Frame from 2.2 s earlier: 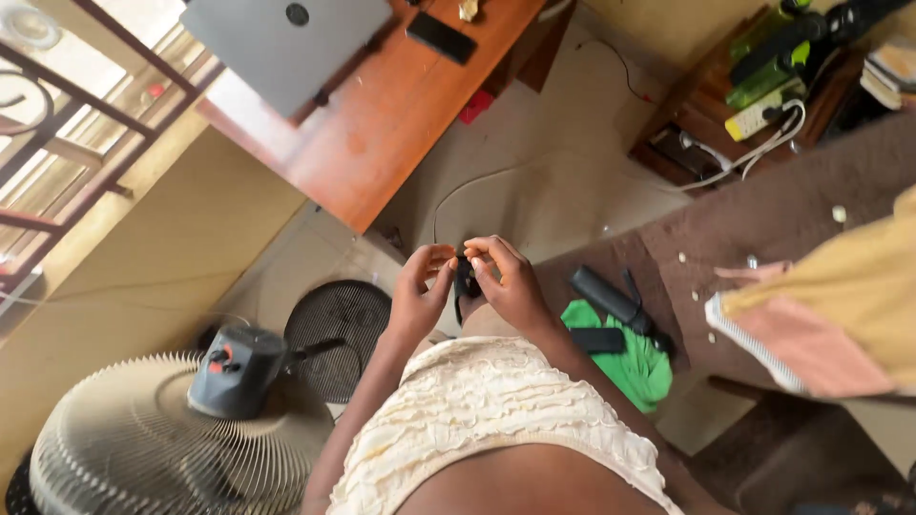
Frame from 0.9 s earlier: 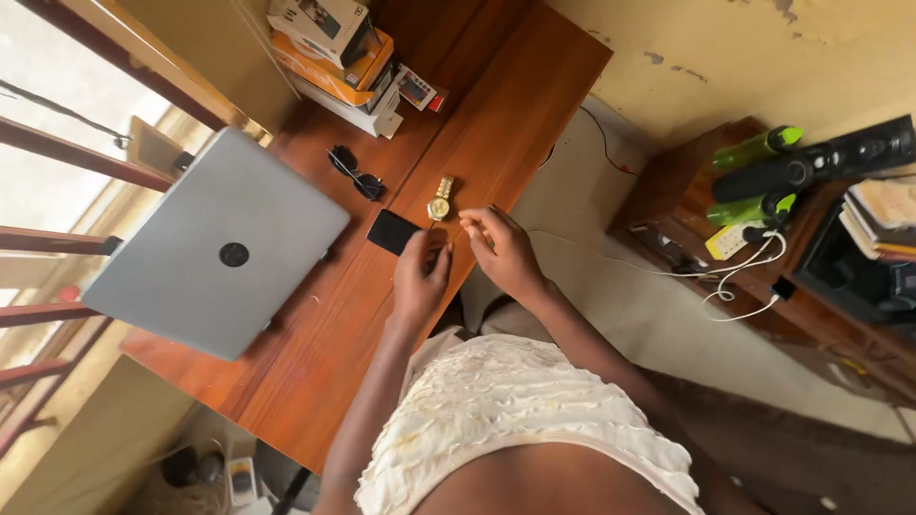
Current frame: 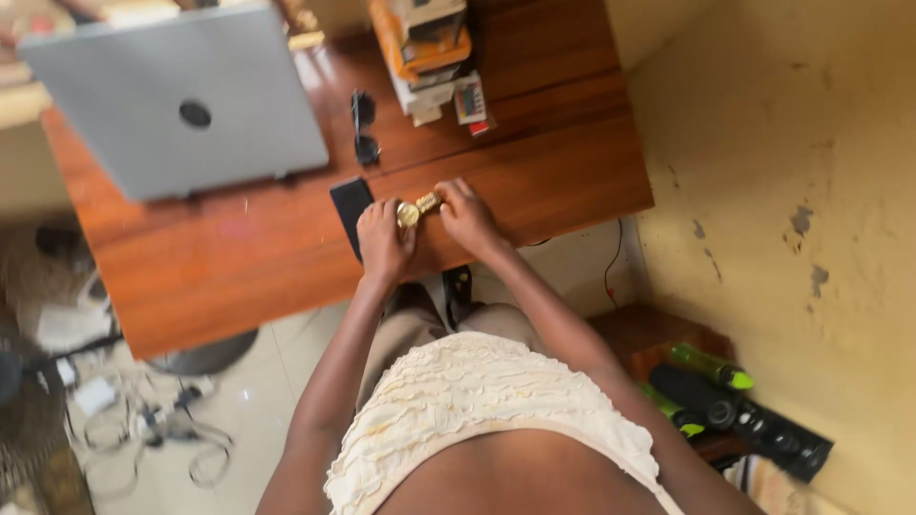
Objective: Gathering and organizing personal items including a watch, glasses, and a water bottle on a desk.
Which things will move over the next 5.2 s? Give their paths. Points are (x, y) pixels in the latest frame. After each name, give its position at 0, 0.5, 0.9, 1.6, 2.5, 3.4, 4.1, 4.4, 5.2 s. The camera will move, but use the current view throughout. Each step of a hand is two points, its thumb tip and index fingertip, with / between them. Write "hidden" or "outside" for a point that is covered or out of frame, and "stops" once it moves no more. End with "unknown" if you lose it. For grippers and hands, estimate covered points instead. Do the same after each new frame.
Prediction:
gold wristwatch: (412, 212) (418, 208) (405, 222) (323, 321) (154, 484) outside outside outside outside
left hand: (412, 226)/(399, 202) (413, 226)/(400, 196) (394, 238)/(383, 206) (302, 372)/(278, 348) outside outside outside outside outside
right hand: (444, 205)/(439, 187) (432, 203)/(426, 184) (423, 218)/(418, 207) (299, 348)/(299, 343) outside outside outside outside outside

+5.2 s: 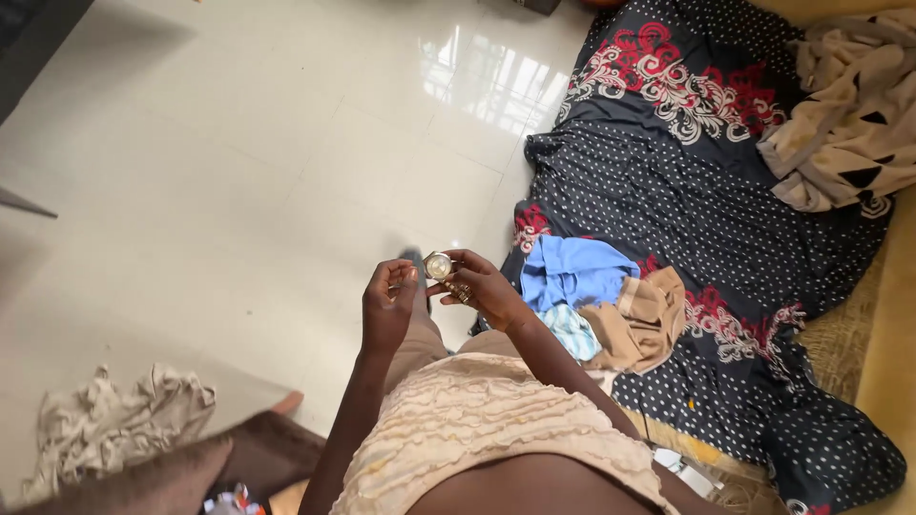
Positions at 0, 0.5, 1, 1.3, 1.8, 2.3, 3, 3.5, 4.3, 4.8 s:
gold wristwatch: (442, 272) (415, 60) outside outside outside outside outside outside outside outside
left hand: (413, 273)/(410, 265) (365, 23)/(365, 23) outside outside outside outside outside outside outside outside
right hand: (452, 271)/(439, 258) (421, 46)/(418, 44) outside outside outside outside outside outside outside outside

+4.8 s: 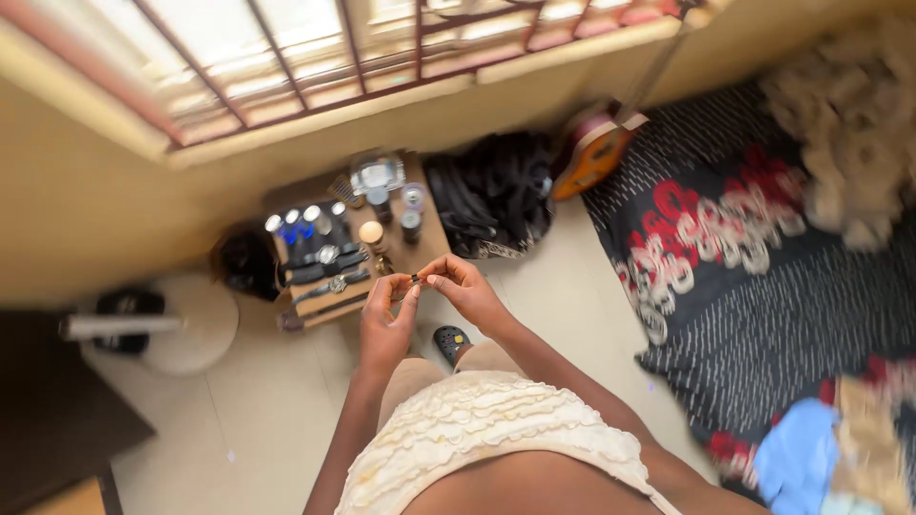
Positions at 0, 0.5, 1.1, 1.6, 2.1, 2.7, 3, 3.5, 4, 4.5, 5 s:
left hand: (417, 290)/(409, 280) (496, 403)/(498, 388) outside outside outside outside outside outside outside outside outside
right hand: (430, 279)/(423, 275) (513, 420)/(505, 409) outside outside outside outside outside outside outside outside outside

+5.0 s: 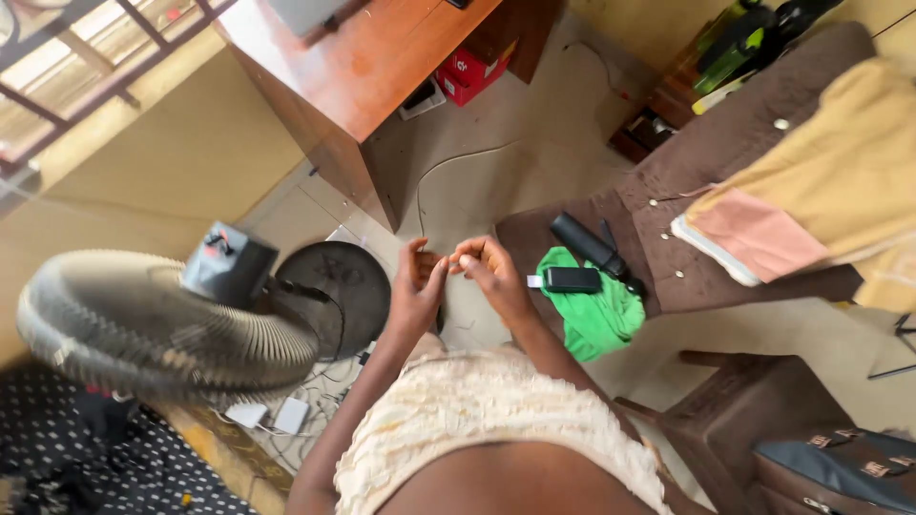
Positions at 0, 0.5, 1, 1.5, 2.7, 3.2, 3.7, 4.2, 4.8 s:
black sunglasses: hidden outside outside outside outside outside outside (332, 219) (402, 442)
left hand: (444, 264)/(427, 240) (418, 78)/(409, 70) outside outside outside outside outside (344, 226)/(327, 233) (423, 445)/(419, 461)
right hand: (464, 259)/(459, 252) (446, 75)/(443, 73) outside outside outside outside outside (343, 191)/(337, 190) (391, 424)/(384, 434)

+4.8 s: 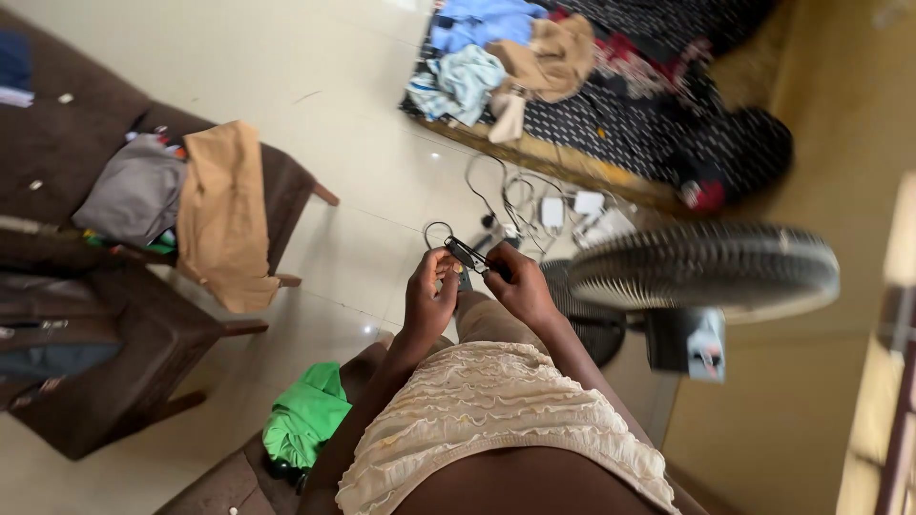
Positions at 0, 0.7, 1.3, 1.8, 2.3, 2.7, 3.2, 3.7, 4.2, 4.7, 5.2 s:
black sunglasses: (471, 259) (364, 89) outside outside outside outside outside outside outside outside outside
left hand: (456, 269)/(454, 255) (332, 72)/(333, 69) outside outside outside outside outside outside outside outside outside
right hand: (490, 275)/(492, 264) (363, 67)/(355, 51) outside outside outside outside outside outside outside outside outside

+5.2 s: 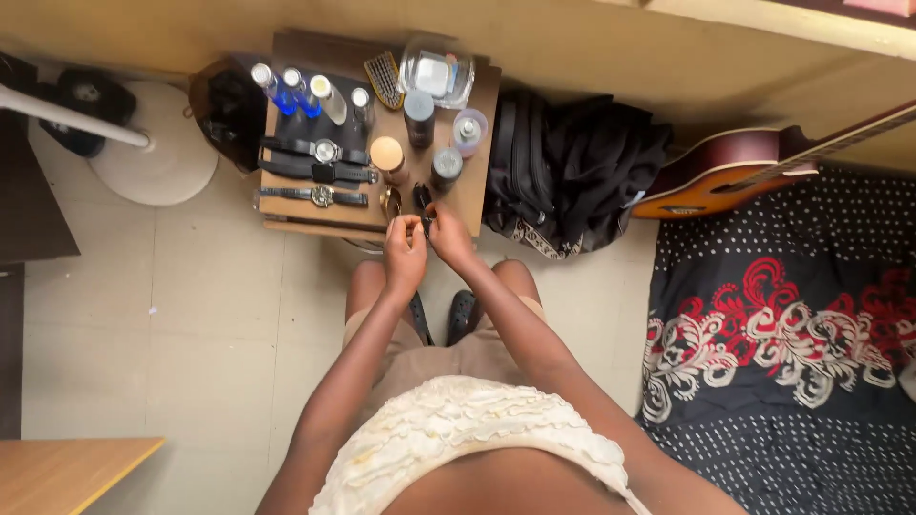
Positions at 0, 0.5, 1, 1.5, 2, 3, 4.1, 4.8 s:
left hand: (420, 226)/(417, 222) (429, 226)/(426, 221) (499, 250)/(499, 240) (599, 394)/(597, 376) outside outside outside outside
right hand: (435, 219)/(431, 208) (436, 225)/(438, 204) (527, 271)/(532, 240) (624, 413)/(637, 391) outside outside outside outside

